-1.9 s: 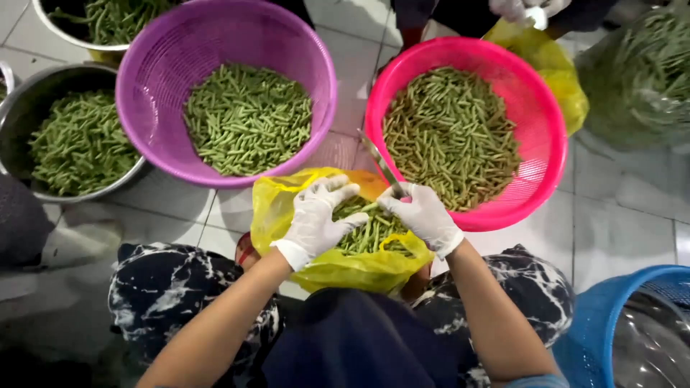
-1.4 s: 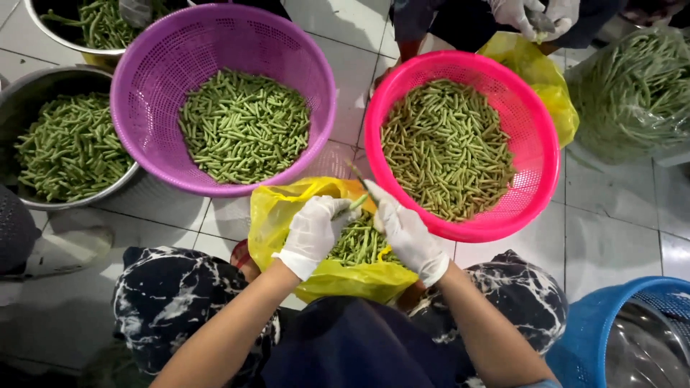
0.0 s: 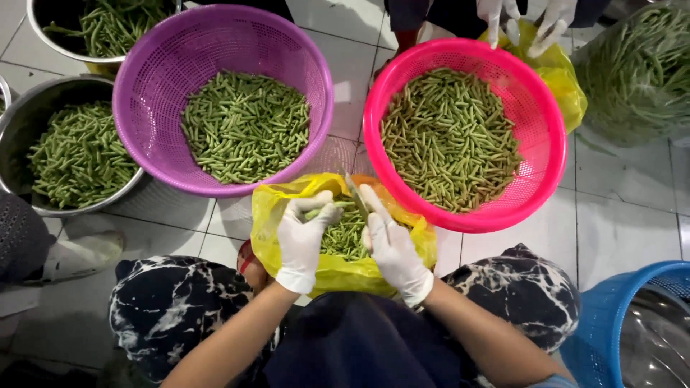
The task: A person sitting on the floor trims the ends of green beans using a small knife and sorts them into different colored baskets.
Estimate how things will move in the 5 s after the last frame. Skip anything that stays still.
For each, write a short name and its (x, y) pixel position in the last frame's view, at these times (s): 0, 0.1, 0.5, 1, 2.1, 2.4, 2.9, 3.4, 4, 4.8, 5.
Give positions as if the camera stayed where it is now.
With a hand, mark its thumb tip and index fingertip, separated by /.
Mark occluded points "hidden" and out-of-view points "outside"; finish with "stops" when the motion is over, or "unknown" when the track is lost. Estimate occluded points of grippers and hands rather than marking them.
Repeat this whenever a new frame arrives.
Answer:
small knife with pink handle: (361, 205) (357, 201) (361, 198) (372, 214) (498, 161) (459, 179) (438, 199) (443, 209) (345, 234) (378, 220) (385, 204)
green bean: (327, 209) (331, 214) (342, 228) (331, 225) hidden hidden hidden hidden hidden hidden hidden
left hand: (335, 203)/(326, 201) (342, 209)/(332, 210) (356, 219)/(344, 221) (347, 221)/(342, 212) (310, 263)/(305, 242) (314, 244)/(332, 225) (329, 275)/(321, 255) (323, 244)/(327, 242) (331, 240)/(330, 245) (357, 241)/(341, 243) (345, 239)/(345, 225)
right hand: (372, 217)/(362, 192) (372, 216)/(359, 196) (374, 210)/(366, 216) (364, 203)/(368, 226) (487, 185)/(497, 169) (449, 195)/(461, 178) (424, 203)/(437, 186) (424, 204)/(434, 191) (350, 251)/(346, 238) (371, 244)/(374, 238) (370, 231)/(374, 222)

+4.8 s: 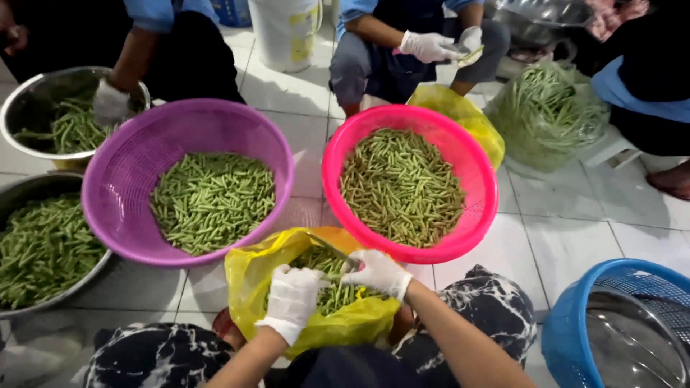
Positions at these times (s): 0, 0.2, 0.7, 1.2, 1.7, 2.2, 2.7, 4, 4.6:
small knife with pink handle: (345, 259) (349, 243) (345, 232) (338, 245) (332, 257) (331, 246) (350, 219) (335, 235) (354, 196)
green bean: (332, 277) (328, 264) (303, 270) (309, 265) (315, 261) (290, 252) (316, 247) (319, 254) hidden
left hand: (330, 283)/(315, 288) (318, 283)/(316, 270) (315, 267)/(312, 262) (317, 272)/(314, 262) (309, 268)/(313, 262) (292, 253)/(280, 238) (304, 261)/(315, 271) (312, 264)/(321, 273) (319, 266)/(323, 261)
right hand: (342, 281)/(344, 276) (339, 270)/(342, 261) (348, 231)/(334, 233) (330, 256)/(320, 234) (337, 245)/(328, 274) (327, 254)/(326, 245) (349, 232)/(342, 221) (325, 244)/(330, 230) (353, 211)/(361, 197)

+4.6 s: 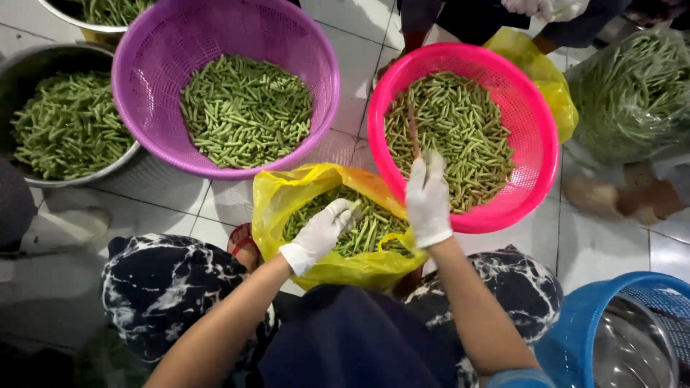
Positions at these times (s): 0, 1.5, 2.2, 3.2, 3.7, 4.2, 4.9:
small knife with pink handle: (416, 145) hidden (381, 205) (348, 190) (374, 193) (347, 197) (384, 186)
green bean: hidden hidden (329, 203) (343, 207) (350, 208) (368, 202) hidden
left hand: (355, 211)/(358, 207) (311, 234)/(311, 233) (344, 208)/(340, 204) (350, 210)/(350, 200) (355, 214)/(350, 190) (351, 214)/(355, 212) (359, 214)/(362, 225)
right hand: (412, 163)/(422, 149) (436, 162)/(451, 143) (367, 195)/(365, 223) (363, 204)/(348, 178) (362, 203)/(360, 206) (356, 212)/(352, 197) (370, 198)/(372, 191)

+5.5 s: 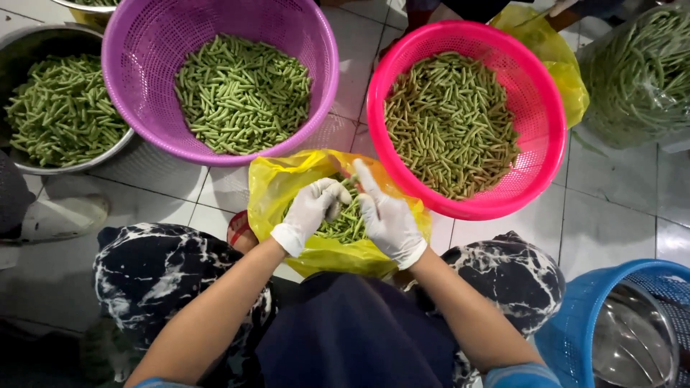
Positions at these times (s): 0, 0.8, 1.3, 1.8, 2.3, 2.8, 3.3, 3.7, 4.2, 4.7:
small knife with pink handle: (347, 178) hidden hidden hidden (375, 202) (363, 187) (358, 189) (374, 183) (383, 164) (354, 180)
green bean: hidden hidden hidden hidden (336, 204) (341, 204) (348, 203) (349, 194) (351, 183) (351, 193)
left hand: (339, 191)/(349, 199) (348, 211)/(341, 190) (323, 211)/(308, 191) (318, 222)/(310, 224) (335, 223)/(330, 216) (329, 240)/(326, 214) (359, 208)/(360, 198) (360, 204)/(359, 190) (353, 189)/(351, 182) (345, 201)/(350, 195)
right hand: (366, 199)/(358, 163) (439, 156)/(469, 133) (445, 165)/(464, 149) (435, 173)/(451, 154) (360, 206)/(367, 193) (347, 201)/(358, 194) (351, 207)/(348, 200) (360, 192)/(362, 185) (391, 178)/(380, 158) (364, 191)/(360, 186)

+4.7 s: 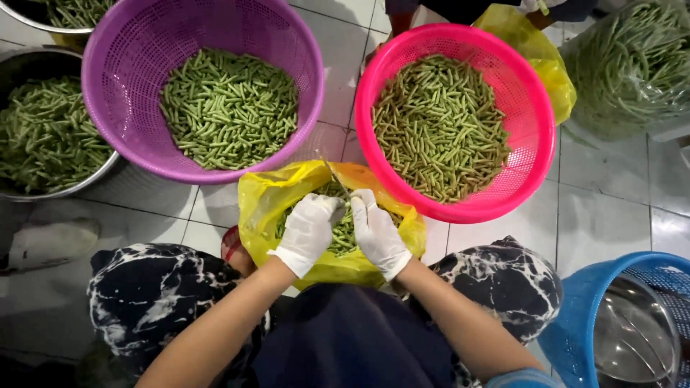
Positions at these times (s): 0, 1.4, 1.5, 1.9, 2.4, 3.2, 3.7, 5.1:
small knife with pink handle: (345, 192) (367, 200) (371, 192) (394, 170) (430, 135) (420, 184) (363, 190) (354, 220)
green bean: (343, 205) (341, 219) (343, 220) (333, 197) hidden hidden hidden hidden
green bean: hidden hidden hidden hidden hidden (335, 203) (345, 209) (320, 194)
left hand: (338, 213)/(342, 206) (344, 225)/(336, 213) (339, 225)/(335, 224) (325, 207)/(329, 216) (300, 223)/(298, 214) (334, 213)/(326, 205) (346, 220)/(339, 207) (324, 195)/(325, 192)
right hand: (356, 203)/(351, 198) (350, 209)/(351, 210) (354, 200)/(359, 195) (354, 206)/(342, 175) (425, 150)/(456, 117) (405, 183)/(415, 165) (348, 208)/(346, 196) (356, 195)/(349, 223)

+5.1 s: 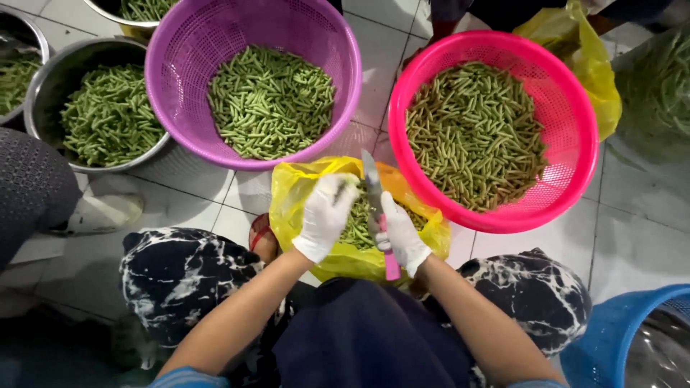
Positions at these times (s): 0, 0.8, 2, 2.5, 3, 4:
small knife with pink handle: (378, 213) (366, 193) (438, 184) (425, 186) (541, 191) (381, 197)
green bean: (349, 183) (343, 196) (386, 171) (402, 193) hidden hidden
left hand: (353, 184)/(354, 182) (352, 198)/(347, 190) (380, 169)/(379, 173) (405, 198)/(396, 197) (452, 155)/(444, 139) (330, 251)/(318, 231)
right hand: (382, 190)/(373, 216) (378, 195)/(361, 193) (409, 198)/(414, 185) (409, 195)/(410, 195) (516, 190)/(505, 190) (378, 214)/(379, 206)

